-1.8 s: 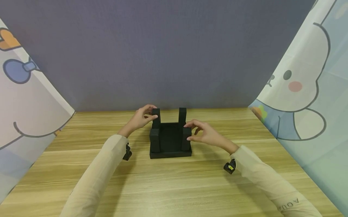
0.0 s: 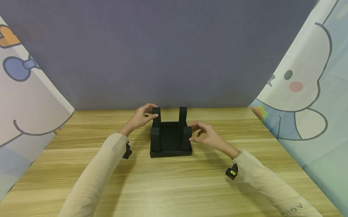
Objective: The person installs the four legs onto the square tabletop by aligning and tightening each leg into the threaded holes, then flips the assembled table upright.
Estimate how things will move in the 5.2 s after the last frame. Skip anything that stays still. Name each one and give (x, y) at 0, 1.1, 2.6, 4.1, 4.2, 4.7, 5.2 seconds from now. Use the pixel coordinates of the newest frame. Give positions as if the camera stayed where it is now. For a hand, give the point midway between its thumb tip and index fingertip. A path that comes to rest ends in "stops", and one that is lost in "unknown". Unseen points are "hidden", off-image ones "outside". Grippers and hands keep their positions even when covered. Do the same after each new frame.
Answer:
black table leg: (186, 138) (186, 138) (186, 138) (187, 135) (187, 134) (188, 129) (188, 124)
left hand: (156, 112) (153, 111) (151, 137) (151, 137) (151, 136) (151, 128) (151, 122)
right hand: (189, 135) (189, 136) (189, 136) (189, 136) (190, 134) (191, 127) (190, 121)

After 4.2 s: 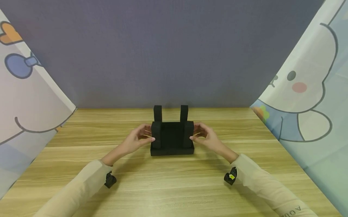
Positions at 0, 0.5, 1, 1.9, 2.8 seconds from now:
small black square table: (172, 137) (173, 137) (173, 136) (173, 132) (173, 128)
black table leg: (188, 134) (189, 129) (189, 124) (188, 115) (188, 109)
left hand: (152, 135) (152, 127) (152, 121) (152, 112) (152, 107)
right hand: (191, 134) (192, 127) (192, 121) (192, 111) (191, 108)

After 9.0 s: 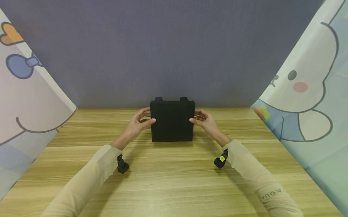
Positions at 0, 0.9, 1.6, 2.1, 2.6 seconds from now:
right hand: (191, 117) (192, 109) stops

